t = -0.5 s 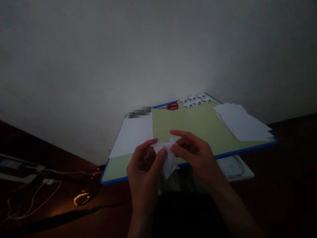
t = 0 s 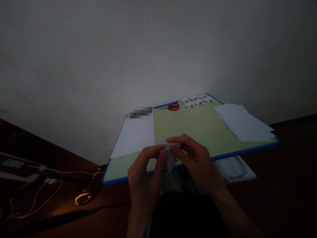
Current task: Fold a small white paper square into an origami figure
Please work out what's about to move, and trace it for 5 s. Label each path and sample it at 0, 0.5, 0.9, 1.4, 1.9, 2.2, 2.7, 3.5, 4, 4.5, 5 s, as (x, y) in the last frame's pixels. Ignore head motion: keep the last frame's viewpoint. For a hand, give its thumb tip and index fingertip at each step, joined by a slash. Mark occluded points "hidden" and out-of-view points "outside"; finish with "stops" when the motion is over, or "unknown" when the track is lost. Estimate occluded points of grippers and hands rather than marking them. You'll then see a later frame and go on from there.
left hand: (165, 154)/(165, 148) (168, 158)/(169, 159) (168, 162)/(172, 162) (165, 161)/(169, 162) (170, 156)/(165, 154) (169, 155)/(165, 153) (169, 156)/(161, 150) (170, 156)/(162, 149) (171, 156)/(161, 147) (169, 155)/(155, 143) (164, 151)/(156, 141)
right hand: (171, 149)/(167, 141) (171, 147)/(169, 148) (174, 148)/(170, 149) (172, 150)/(168, 152) (173, 145)/(170, 147) (173, 145)/(171, 147) (173, 145)/(171, 147) (172, 145)/(171, 148) (173, 145)/(171, 148) (172, 147)/(169, 145) (173, 152)/(168, 142)

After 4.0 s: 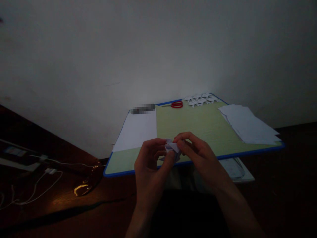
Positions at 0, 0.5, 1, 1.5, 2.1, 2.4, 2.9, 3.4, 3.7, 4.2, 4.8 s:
left hand: (175, 152)/(165, 143) (173, 151)/(160, 138) (168, 147)/(160, 136) (169, 146)/(164, 140) (168, 146)/(163, 141) (167, 146)/(163, 141) (169, 147)/(162, 142) (167, 148)/(161, 143) (166, 148)/(160, 144) (167, 147)/(160, 143) (167, 148)/(163, 143)
right hand: (177, 142)/(176, 144) (177, 144)/(173, 142) (177, 148)/(172, 138) (176, 149)/(172, 140) (175, 149)/(171, 140) (175, 149)/(171, 140) (174, 150)/(170, 141) (171, 153)/(169, 144) (170, 153)/(168, 146) (170, 153)/(169, 145) (173, 153)/(173, 143)

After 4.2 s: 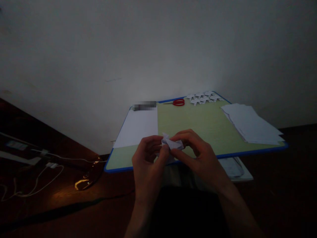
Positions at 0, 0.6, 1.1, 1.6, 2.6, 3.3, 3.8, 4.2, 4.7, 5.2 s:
left hand: (169, 144)/(162, 140) (169, 145)/(165, 140) (164, 144)/(158, 139) (165, 143)/(155, 139) (170, 146)/(162, 142) (166, 142)/(159, 140) (166, 144)/(158, 144) (169, 145)/(159, 149) (171, 145)/(167, 144) (170, 150)/(176, 144)
right hand: (172, 150)/(171, 143) (175, 150)/(176, 140) (174, 147)/(175, 134) (174, 146)/(173, 134) (174, 146)/(174, 133) (176, 141)/(182, 125) (174, 144)/(177, 146) (172, 146)/(175, 138) (176, 143)/(176, 143) (181, 152)/(178, 148)

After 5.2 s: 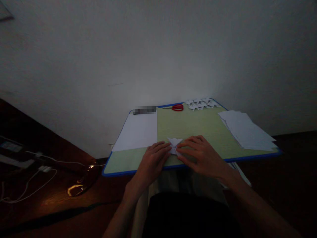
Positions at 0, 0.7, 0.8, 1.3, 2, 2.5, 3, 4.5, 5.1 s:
left hand: (169, 154)/(175, 149) (170, 154)/(175, 146) (170, 153)/(173, 146) (170, 155)/(175, 146) (176, 172)/(177, 155) (170, 139)/(169, 133) (168, 147)/(172, 144) (170, 153)/(174, 147) (170, 160)/(176, 151)
right hand: (179, 157)/(176, 153) (178, 155)/(174, 150) (178, 155)/(173, 150) (180, 159)/(173, 155) (184, 172)/(173, 155) (176, 139)/(176, 143) (178, 146)/(172, 143) (175, 151)/(172, 149) (176, 154)/(171, 147)

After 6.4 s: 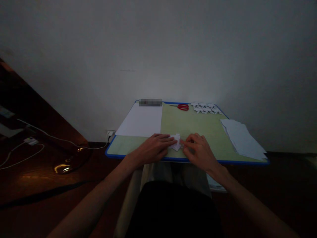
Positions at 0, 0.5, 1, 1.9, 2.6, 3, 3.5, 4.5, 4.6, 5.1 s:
white folded origami paper: (176, 141) (177, 142) (177, 142) (175, 140) (175, 141) (178, 143) (182, 140) (184, 143) (185, 144) (180, 144)
left hand: (167, 149)/(178, 142) (171, 149)/(177, 144) (172, 148)/(177, 144) (167, 141)/(170, 133) (167, 140)/(170, 134) (168, 142)/(174, 139) (181, 147)/(184, 140) (184, 143)/(181, 141) (185, 144)/(183, 141) (177, 142)/(178, 138)
right hand: (183, 147)/(178, 145) (179, 147)/(180, 149) (180, 155)/(178, 156) (179, 143)/(178, 135) (181, 147)/(177, 139) (184, 148)/(178, 139) (189, 140)/(184, 138) (184, 143)/(184, 139) (184, 144)/(184, 141) (183, 151)/(178, 141)

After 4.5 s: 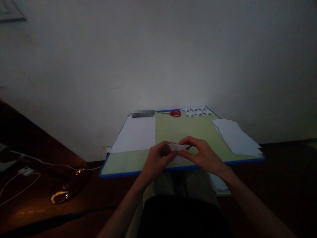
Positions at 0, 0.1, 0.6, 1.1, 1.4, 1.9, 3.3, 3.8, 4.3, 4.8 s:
white folded origami paper: (178, 151) (179, 153) (175, 154) stops
left hand: (179, 152)/(176, 150) (179, 153)/(178, 149) (172, 152)/(172, 147) (175, 157)/(175, 155) (173, 154)/(173, 154) (172, 154)/(173, 155) (170, 156)/(170, 157) (168, 150)/(171, 152) (169, 152)/(172, 154) (168, 149)/(170, 151)
right hand: (178, 152)/(178, 148) (179, 153)/(178, 150) (179, 160)/(173, 151) (180, 155)/(177, 152) (180, 157)/(177, 152) (181, 153)/(178, 154) (180, 154)/(176, 154) (178, 148)/(177, 152) (176, 152)/(175, 153) (177, 149)/(172, 150)

